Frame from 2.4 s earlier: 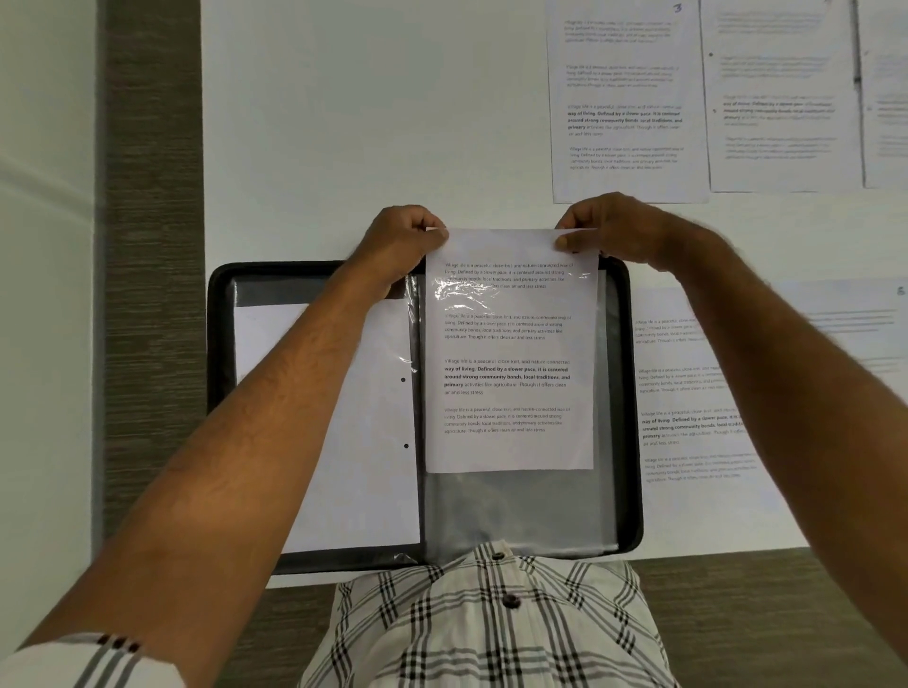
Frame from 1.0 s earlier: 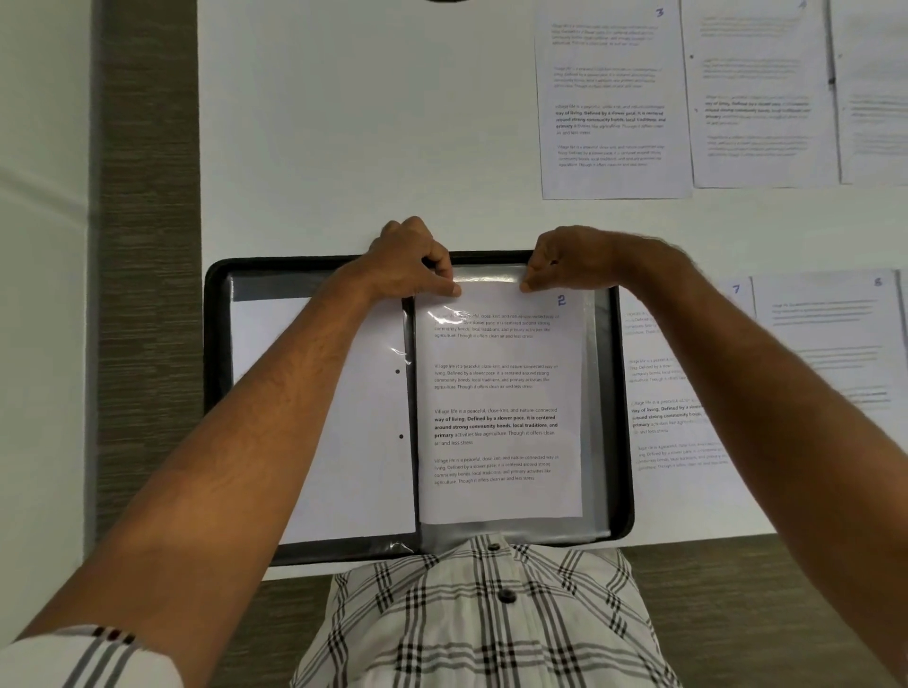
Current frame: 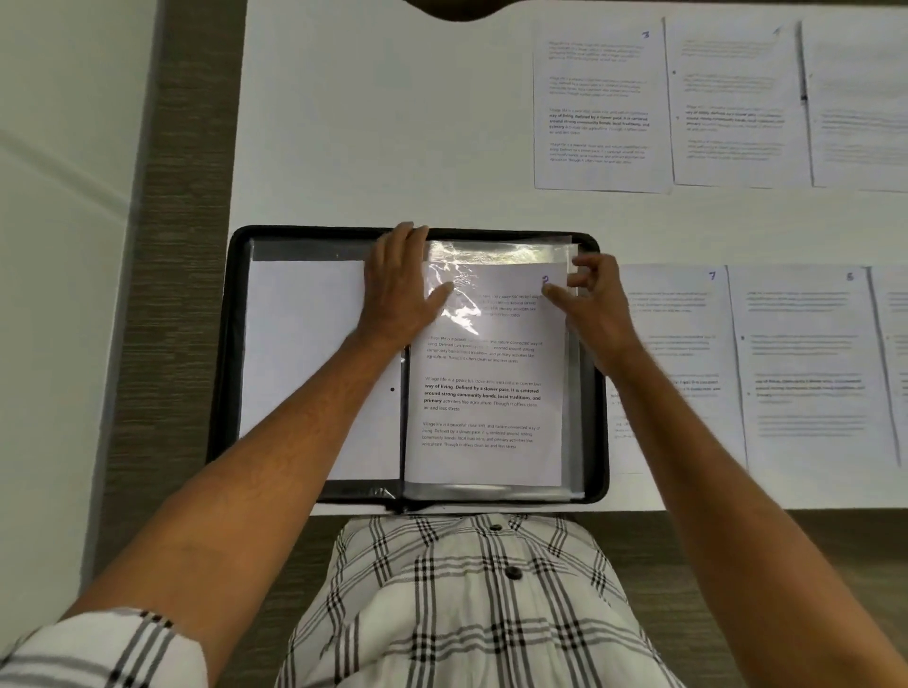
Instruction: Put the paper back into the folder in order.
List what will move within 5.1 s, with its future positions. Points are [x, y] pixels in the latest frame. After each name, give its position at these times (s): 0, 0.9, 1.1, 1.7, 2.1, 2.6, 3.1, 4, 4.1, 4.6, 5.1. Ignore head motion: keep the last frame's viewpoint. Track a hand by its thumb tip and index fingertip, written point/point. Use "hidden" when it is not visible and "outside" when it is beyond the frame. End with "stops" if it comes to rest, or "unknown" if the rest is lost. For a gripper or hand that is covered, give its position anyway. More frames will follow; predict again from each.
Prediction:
printed sheet numbered 2: [487, 373] [401, 355] [343, 375] [330, 372] [314, 357] stops
printed sheet numbered 3: [602, 104] [602, 104] [602, 104] [602, 104] [602, 104] [602, 104] [597, 107] [581, 130] [578, 136] [539, 213] [564, 237]
clear plastic sleeve: [494, 372] [401, 359] [343, 378] [329, 370] [316, 355] stops
clear plastic sleeve: hidden [498, 369] [498, 369] [498, 369] [498, 369] [498, 369] [498, 369] [498, 369] [498, 369] [498, 369] [502, 390]
left hand: [448, 289]/[422, 240] [358, 374]/[406, 379] [266, 364]/[323, 356] [302, 368]/[264, 336] [455, 307]/[437, 274] [567, 184]/[537, 152] [588, 152]/[556, 130] [548, 163]/[554, 147] [537, 175]/[542, 158] [480, 242]/[486, 224] [454, 277]/[469, 243]
right hand: [545, 288]/[573, 267] [423, 386]/[389, 389] [348, 410]/[325, 413] [355, 404]/[342, 391] [535, 300]/[530, 284] [625, 182]/[644, 148] [608, 164]/[635, 137] [635, 174]/[665, 144] [639, 170]/[669, 153] [595, 218]/[589, 216] [627, 238]/[617, 238]

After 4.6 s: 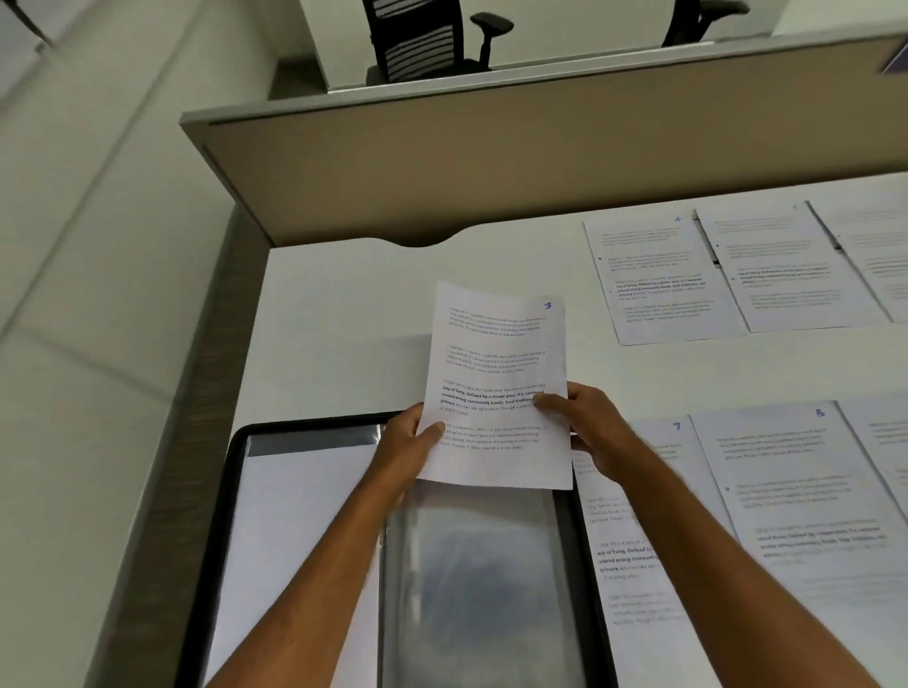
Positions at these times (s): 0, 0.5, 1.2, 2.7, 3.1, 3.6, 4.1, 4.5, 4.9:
printed sheet numbered 3: [497, 389] [527, 405] [553, 331] [494, 342] [546, 278] [504, 324] [495, 341] stops
clear plastic sleeve: [480, 575] [484, 572] [482, 564] [478, 557] stops
left hand: [439, 425]/[445, 407] [423, 457]/[437, 422] [431, 477]/[430, 472] [438, 416]/[443, 426] [433, 419]/[439, 432] [437, 419]/[439, 429] [439, 418]/[437, 422] [402, 429]/[409, 431] [390, 405]/[398, 397]
right hand: [537, 395]/[534, 392] [574, 406]/[566, 407] [550, 380]/[566, 363] [513, 371]/[515, 359] [531, 337]/[541, 327] [514, 369]/[519, 359] [511, 377]/[510, 369] stops

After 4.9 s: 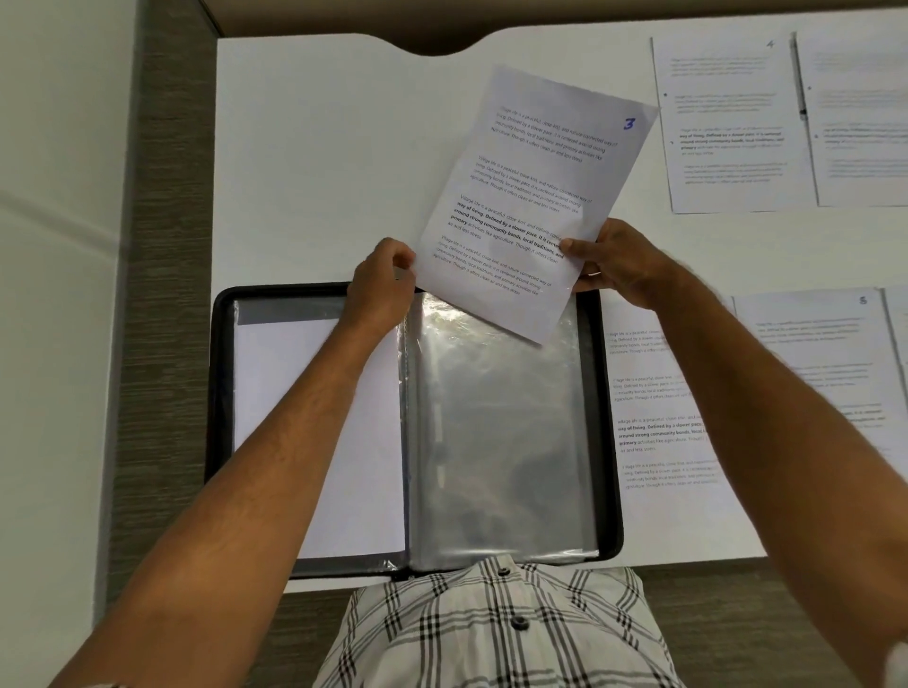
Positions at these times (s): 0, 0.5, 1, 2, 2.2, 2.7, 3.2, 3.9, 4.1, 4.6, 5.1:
printed sheet numbered 3: [533, 201] [532, 212] [533, 209] [521, 206] [519, 208] [487, 258] [489, 285] [492, 340] [493, 351] [492, 370] [489, 391]
left hand: [408, 271]/[415, 261] [411, 263]/[412, 263] [413, 274]/[408, 279] [414, 280]/[414, 281] [417, 282]/[413, 283] [414, 246]/[411, 257] [417, 261]/[407, 274] [419, 270]/[401, 275] [423, 254]/[419, 252] [421, 269]/[426, 262] [423, 286]/[438, 281]
right hand: [559, 245]/[555, 234] [558, 247]/[557, 231] [559, 248]/[558, 230] [555, 235]/[545, 227] [552, 237]/[542, 228] [535, 272]/[527, 269] [529, 242]/[523, 242] [526, 248]/[533, 254] [528, 270]/[537, 275] [521, 267]/[517, 267] [518, 284]/[517, 287]

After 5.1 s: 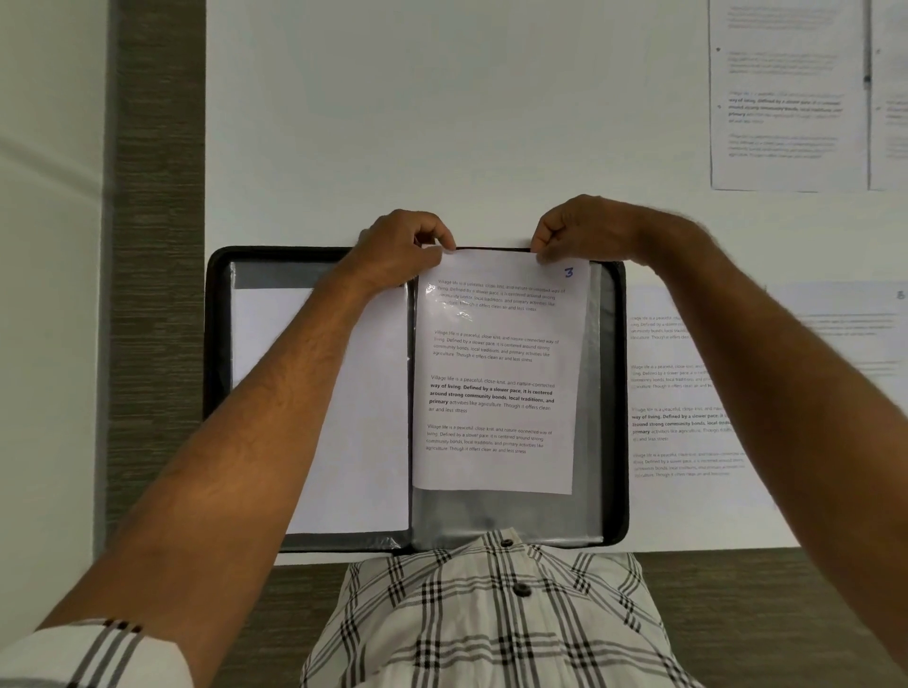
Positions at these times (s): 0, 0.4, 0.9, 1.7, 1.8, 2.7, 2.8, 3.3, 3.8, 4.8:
printed sheet numbered 3: [499, 370] [499, 395] [499, 405] [498, 396] [491, 401] [339, 390] [335, 389] [309, 399] stops
clear plastic sleeve: [508, 404] [508, 404] [507, 405] [503, 410] [490, 416] [335, 392] [333, 390] [309, 394] stops
left hand: [439, 256]/[455, 251] [465, 272]/[445, 274] [457, 287]/[446, 271] [429, 389]/[423, 365] [418, 386]/[420, 375] [287, 400]/[221, 362] [296, 407]/[228, 358] [523, 387]/[517, 344] [720, 247]/[704, 207] [797, 130]/[775, 134]
right hand: [541, 260]/[540, 262] [523, 300]/[539, 283] [517, 299]/[537, 290] [528, 377]/[512, 368] [505, 372]/[477, 369] [335, 437]/[323, 422] [354, 420]/[338, 413] [574, 340]/[561, 328] [802, 242]/[795, 223] [803, 166]/[815, 139]

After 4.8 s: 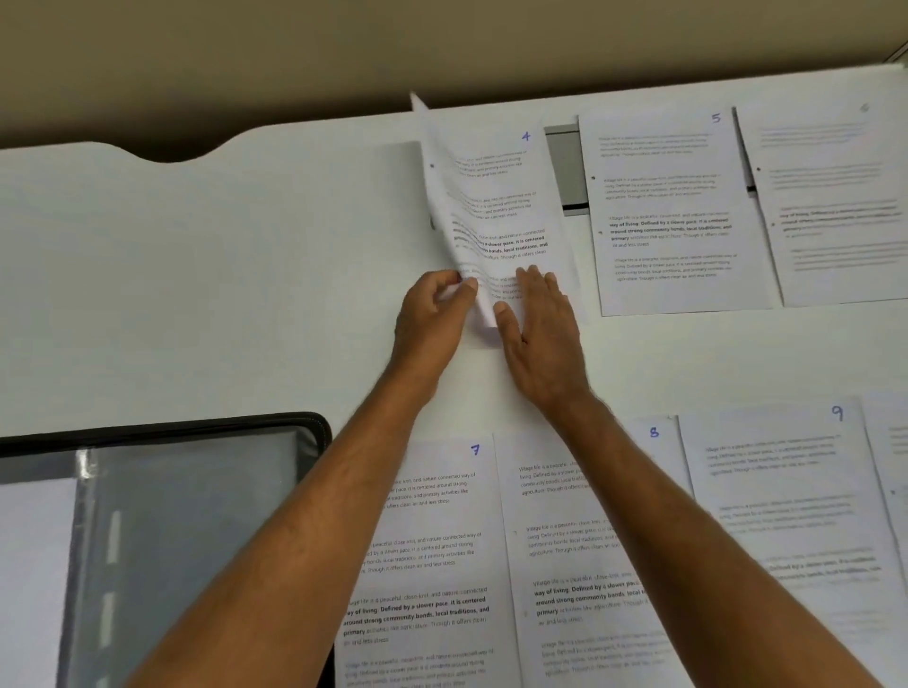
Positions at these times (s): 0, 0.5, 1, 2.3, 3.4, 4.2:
printed sheet numbered 4: [499, 213] [445, 286] [341, 372] [309, 345] [296, 267] [237, 286]
clear plastic sleeve: [191, 567] [191, 567] [191, 567] [219, 610] [183, 621] [167, 627]
left hand: [468, 279]/[464, 279] [407, 345]/[413, 323] [278, 443]/[279, 416] [145, 516]/[135, 462] [138, 483]/[131, 459] [125, 468]/[122, 476]
right hand: [505, 306]/[529, 272] [490, 353]/[511, 314] [444, 386]/[464, 382] [293, 414]/[299, 402] [258, 375]/[280, 353] [217, 382]/[242, 357]

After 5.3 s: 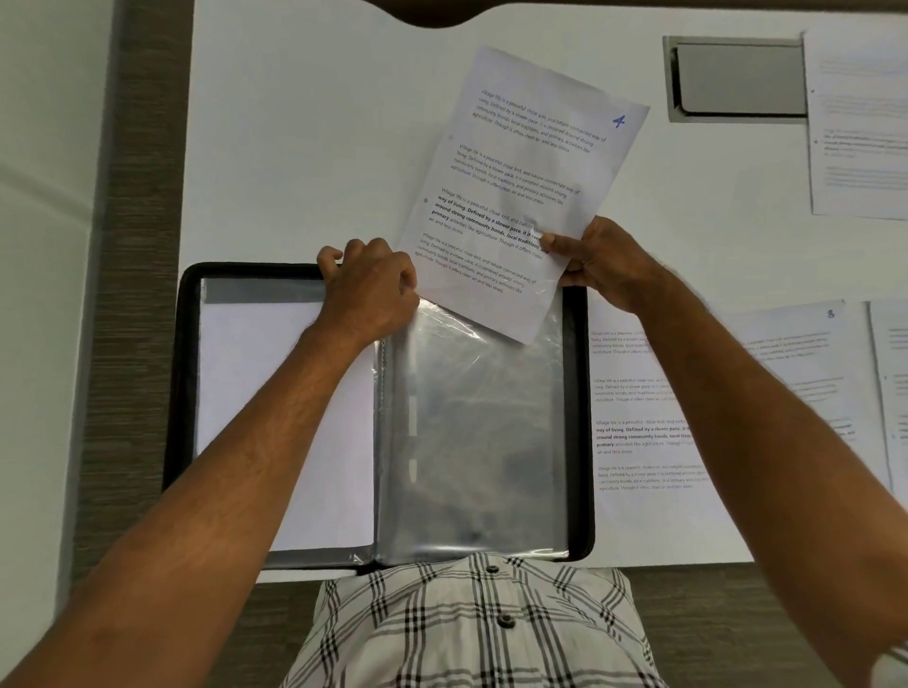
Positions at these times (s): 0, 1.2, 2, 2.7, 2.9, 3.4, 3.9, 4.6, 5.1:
printed sheet numbered 4: [519, 196] [490, 235] [473, 267] [467, 308] [465, 326] [466, 362] [468, 383] [465, 421] [470, 426]
left hand: [397, 289]/[411, 290] [409, 245]/[405, 250] [407, 257]/[394, 268] [405, 258]/[401, 264] [406, 247]/[396, 260] [405, 252]/[399, 263] [403, 272]/[418, 262] [434, 301]/[413, 298] [406, 309]/[406, 261]
right hand: [542, 243]/[537, 234] [530, 258]/[524, 248] [525, 240]/[526, 248] [522, 250]/[517, 250] [518, 271]/[517, 269] [517, 273]/[523, 272] [517, 268]/[504, 266] [504, 310]/[504, 306] [515, 308]/[542, 273]

